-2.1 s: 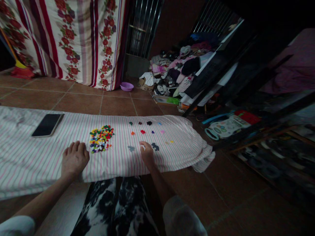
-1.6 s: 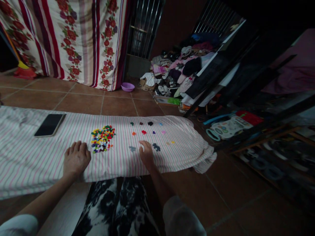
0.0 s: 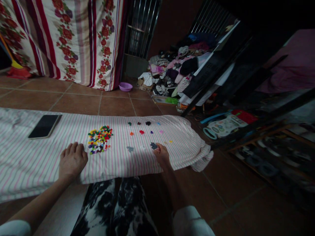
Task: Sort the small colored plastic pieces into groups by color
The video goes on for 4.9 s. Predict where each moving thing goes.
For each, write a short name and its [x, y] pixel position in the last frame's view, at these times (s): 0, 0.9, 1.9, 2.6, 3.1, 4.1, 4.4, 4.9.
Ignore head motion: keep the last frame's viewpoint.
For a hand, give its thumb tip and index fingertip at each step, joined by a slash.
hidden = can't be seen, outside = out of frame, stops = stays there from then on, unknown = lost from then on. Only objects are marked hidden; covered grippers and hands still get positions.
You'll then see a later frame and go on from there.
small orange plastic piece: [109, 146] [109, 146] [109, 146] [109, 145] [112, 143] [131, 134] stops
right hand: [155, 150]/[155, 145] [154, 146]/[153, 147] [113, 149]/[108, 147] [112, 147]/[110, 145] [113, 146]/[111, 144] [132, 136]/[129, 134] [130, 136]/[128, 132] [130, 135]/[126, 133]

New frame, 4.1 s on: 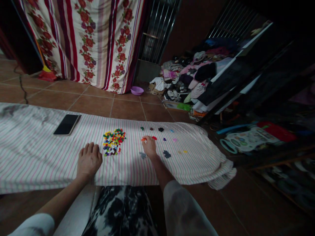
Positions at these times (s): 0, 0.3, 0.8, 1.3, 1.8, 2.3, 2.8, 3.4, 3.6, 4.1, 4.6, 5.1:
small white plastic piece: hidden hidden hidden hidden hidden hidden [120, 149] [121, 146] [121, 145] [123, 144] [157, 150] [157, 155]
right hand: [144, 142]/[142, 139] [142, 141]/[140, 137] [142, 141]/[138, 138] [144, 141]/[141, 136] [127, 148]/[124, 147] [122, 147]/[117, 144] [122, 149]/[118, 146] [121, 147]/[120, 146] [122, 146]/[121, 145] [124, 144]/[122, 144] [158, 152]/[157, 150] [159, 156]/[155, 154]

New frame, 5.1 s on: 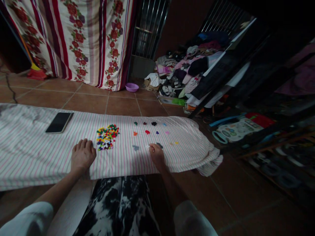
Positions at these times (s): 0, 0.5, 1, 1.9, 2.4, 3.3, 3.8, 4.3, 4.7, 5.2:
small brown plastic piece: hidden hidden hidden hidden hidden [112, 139] [116, 137] [144, 123] stops
right hand: [152, 148]/[148, 146] [149, 149]/[146, 145] [148, 148]/[146, 145] [115, 145]/[111, 145] [113, 142]/[110, 140] [114, 142]/[111, 141] [116, 139]/[114, 138] [147, 123]/[144, 122] stops

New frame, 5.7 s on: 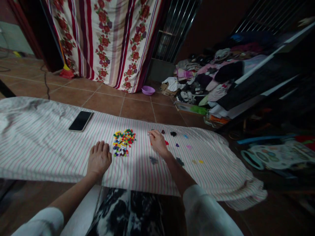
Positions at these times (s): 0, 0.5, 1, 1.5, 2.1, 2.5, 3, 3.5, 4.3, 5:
small brown plastic piece: hidden hidden [126, 142] [129, 143] [163, 130] stops
small red plastic piece: hidden hidden hidden hidden hidden hidden hidden hidden [127, 152] [131, 145]
right hand: [151, 136]/[147, 134] [129, 146]/[125, 144] [128, 146]/[125, 145] [130, 145]/[129, 144] [163, 131]/[161, 130] [167, 132]/[165, 132] [167, 133]/[164, 132] [167, 132]/[164, 130] [131, 149]/[128, 146] [132, 147]/[130, 146]

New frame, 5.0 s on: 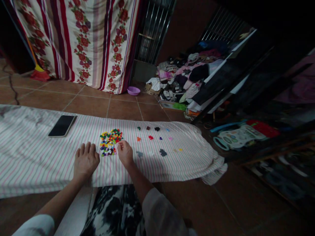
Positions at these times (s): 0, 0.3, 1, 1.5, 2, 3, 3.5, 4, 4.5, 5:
small red plastic piece: [119, 143] [124, 139] [152, 139] [152, 138] [152, 138] [151, 139] [151, 139] hidden hidden hidden
small red plastic piece: hidden hidden hidden hidden hidden [119, 141] [121, 141] [142, 136] [151, 136] [152, 136]
right hand: [120, 145]/[118, 144] [125, 140]/[124, 139] [154, 141]/[152, 140] [154, 142]/[151, 140] [148, 140]/[144, 139] [121, 144]/[119, 143] [122, 143]/[121, 144] [144, 137]/[141, 136] [154, 138]/[151, 135] [153, 139]/[150, 134]

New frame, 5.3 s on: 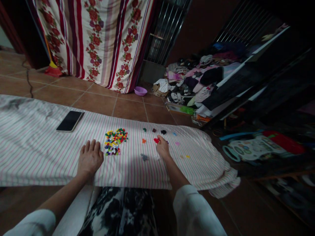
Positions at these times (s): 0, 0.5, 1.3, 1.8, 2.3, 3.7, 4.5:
small dark blue plastic piece: hidden hidden hidden hidden [117, 149] [138, 149] [168, 138]
right hand: [159, 142]/[156, 136] [161, 142]/[158, 135] [120, 151]/[116, 150] [119, 149]/[115, 147] [118, 150]/[114, 149] [139, 152]/[136, 148] [169, 138]/[167, 136]

